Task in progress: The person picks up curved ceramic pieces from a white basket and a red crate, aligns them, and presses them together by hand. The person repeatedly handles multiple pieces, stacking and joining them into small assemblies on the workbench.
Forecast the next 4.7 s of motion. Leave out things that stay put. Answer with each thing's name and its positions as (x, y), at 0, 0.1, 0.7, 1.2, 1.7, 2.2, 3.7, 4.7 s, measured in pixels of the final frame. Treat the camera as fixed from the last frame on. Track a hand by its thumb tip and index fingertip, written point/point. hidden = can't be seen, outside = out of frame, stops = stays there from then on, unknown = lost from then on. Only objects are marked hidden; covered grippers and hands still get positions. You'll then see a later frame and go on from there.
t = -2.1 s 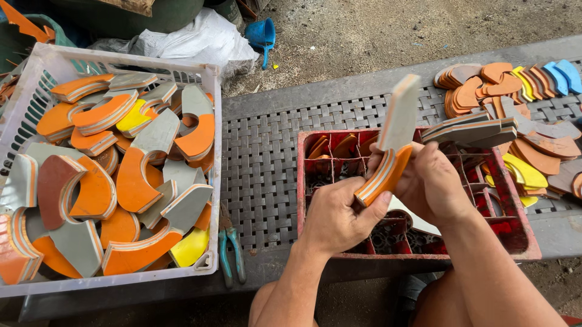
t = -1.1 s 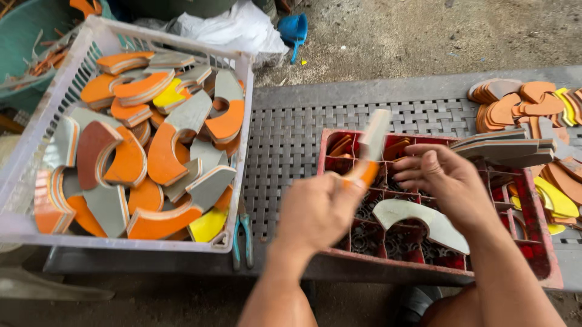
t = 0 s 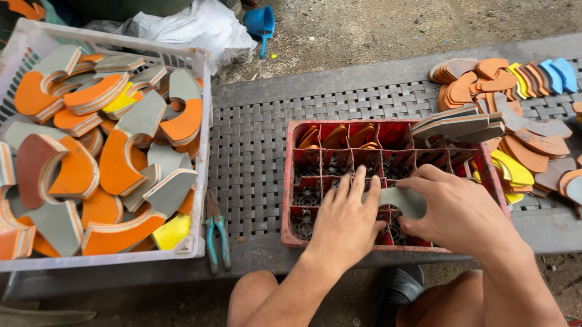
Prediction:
curved gray piece with striped edge: (391, 197) (394, 193) (299, 138) (311, 155) (346, 163) (376, 143) (382, 158) (382, 149)
thin curved orange piece: hidden hidden (371, 139) (369, 136) (338, 166) (329, 169) (359, 183) (363, 172)
left hand: (386, 216)/(378, 168) (386, 208)/(378, 179) (304, 151)/(299, 146) (319, 160)/(327, 165) (354, 178)/(358, 179) (351, 179)/(345, 170) (369, 186)/(353, 179) (370, 184)/(358, 168)
right hand: (401, 224)/(401, 183) (404, 218)/(402, 181) (382, 141)/(375, 131) (389, 115)/(388, 108) (352, 200)/(338, 167) (390, 150)/(380, 142) (376, 177)/(366, 157) (370, 170)/(367, 158)

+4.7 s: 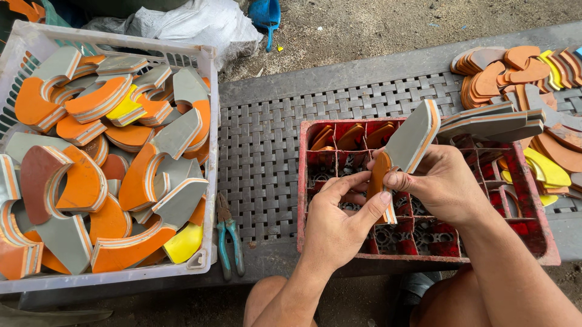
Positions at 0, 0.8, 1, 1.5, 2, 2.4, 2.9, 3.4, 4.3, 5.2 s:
curved gray piece with striped edge: (402, 156) (402, 156) (401, 156) (402, 155) (405, 154) (406, 158) (407, 158) (424, 149) (414, 149) (406, 147)
thin curved orange piece: (378, 180) (380, 181) (379, 180) (380, 178) (383, 178) (384, 179) (385, 181) (393, 182) (393, 180) (400, 183)
left hand: (389, 195)/(373, 175) (388, 195)/(373, 175) (388, 194)/(373, 175) (388, 195)/(375, 171) (390, 203)/(378, 166) (389, 204)/(377, 172) (393, 206)/(379, 173) (391, 200)/(384, 186) (377, 188)/(395, 196) (396, 216)/(384, 197)
right hand: (387, 177)/(382, 163) (387, 178)/(381, 159) (386, 178)/(382, 157) (386, 175)/(384, 158) (389, 175)/(387, 154) (387, 180)/(387, 157) (387, 178)/(387, 163) (406, 172)/(401, 148) (398, 168)/(395, 151) (411, 168)/(392, 155)

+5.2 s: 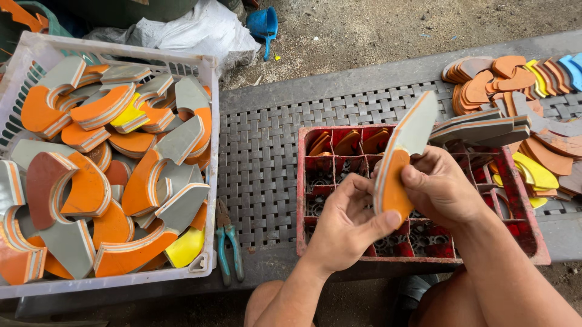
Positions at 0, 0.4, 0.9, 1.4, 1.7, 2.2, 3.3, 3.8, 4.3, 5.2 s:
curved gray piece with striped edge: (400, 150) (379, 151) (377, 154) (348, 148) (341, 144) (375, 154) (406, 163) (403, 158) (397, 164) (387, 169)
thin curved orange piece: (396, 184) (389, 180) (386, 184) (355, 172) (348, 173) (386, 189) (376, 192) (377, 191) (379, 187) (374, 187)
left hand: (392, 216)/(380, 198) (397, 217)/(382, 171) (392, 220)/(380, 175) (352, 195)/(364, 172) (348, 201)/(360, 170) (387, 225)/(376, 178) (369, 197)/(384, 202) (369, 198)/(387, 204) (383, 199)/(395, 196) (379, 200)/(392, 198)
right hand: (406, 170)/(388, 158) (402, 166)/(403, 146) (392, 172)/(389, 158) (371, 200)/(361, 186) (357, 212)/(357, 189) (392, 182)/(390, 173) (389, 185)/(378, 160) (392, 176)/(390, 154) (386, 181)/(389, 158) (380, 182)/(389, 174)

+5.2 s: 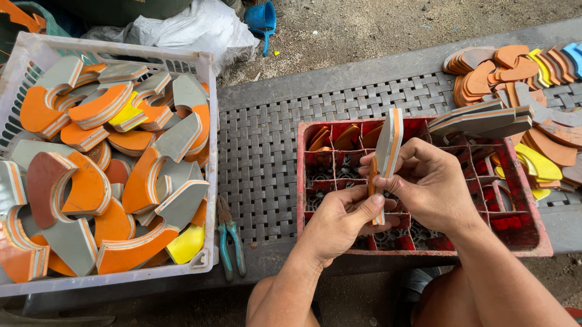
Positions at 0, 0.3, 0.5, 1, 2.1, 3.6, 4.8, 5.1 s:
curved gray piece with striped edge: (386, 163) (382, 161) (384, 161) (386, 166) (390, 156) (410, 169) (393, 164) (392, 162)
left hand: (378, 195)/(391, 193) (379, 192)/(390, 188) (379, 192)/(389, 190) (379, 193)/(387, 189) (381, 187)/(393, 190) (398, 203)/(389, 176) (389, 201)/(388, 194) (388, 201)/(389, 197)
right hand: (379, 177)/(388, 168) (374, 178)/(384, 170) (376, 177)/(379, 163) (375, 183)/(372, 161) (382, 173)/(384, 153) (383, 189)/(381, 157) (373, 182)/(372, 159) (375, 183)/(373, 160)

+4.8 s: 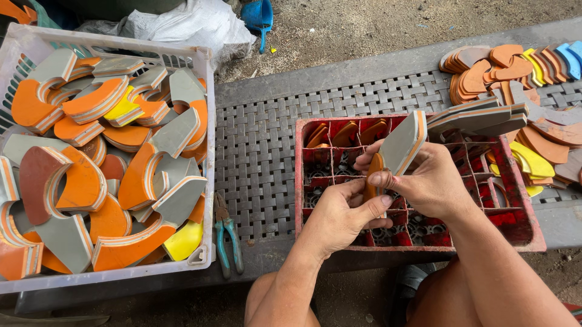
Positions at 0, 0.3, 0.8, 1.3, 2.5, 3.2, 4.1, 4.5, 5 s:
curved gray piece with striped edge: (391, 159) (390, 158) (389, 159) (414, 155) (407, 144) (407, 159) (412, 163) (411, 164) (395, 136)
thin curved orange piece: (373, 180) (373, 180) (372, 181) (369, 171) (380, 177) (378, 186) (378, 189) (378, 191) (375, 168)
left hand: (387, 195)/(385, 190) (386, 196)/(387, 192) (384, 196)/(386, 188) (386, 177)/(355, 151) (383, 191)/(378, 187) (393, 201)/(389, 196) (395, 221)/(386, 195) (394, 222)/(385, 194) (369, 188)/(373, 183)
right hand: (371, 177)/(370, 155) (373, 178)/(371, 155) (385, 195)/(374, 146) (382, 174)/(379, 146) (395, 153)/(401, 132) (385, 185)/(379, 153) (398, 186)/(383, 155) (402, 190)/(385, 160) (399, 146)/(381, 133)

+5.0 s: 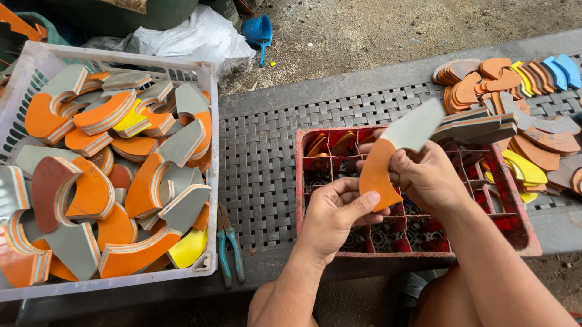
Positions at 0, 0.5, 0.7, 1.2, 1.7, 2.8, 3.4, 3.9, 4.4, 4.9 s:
curved gray piece with striped edge: (396, 144) (367, 143) (365, 139) (364, 143) (347, 143) (366, 151) stops
thin curved orange piece: (376, 174) (375, 165) (374, 165) (374, 170) (394, 171) (379, 175) (376, 177) stops
left hand: (372, 194)/(375, 189) (381, 204)/(367, 170) (378, 204)/(365, 164) (382, 207)/(372, 168) (376, 205)/(365, 166) (381, 207)/(373, 171) (380, 207)/(373, 174) stops
right hand: (400, 154)/(382, 141) (376, 184)/(379, 161) (377, 183)/(378, 160) (377, 188)/(379, 163) (400, 171)/(411, 158) (380, 170)/(381, 154) (377, 174)/(378, 157) (377, 176)/(377, 159) (375, 178)/(376, 161) (373, 179)/(377, 163)

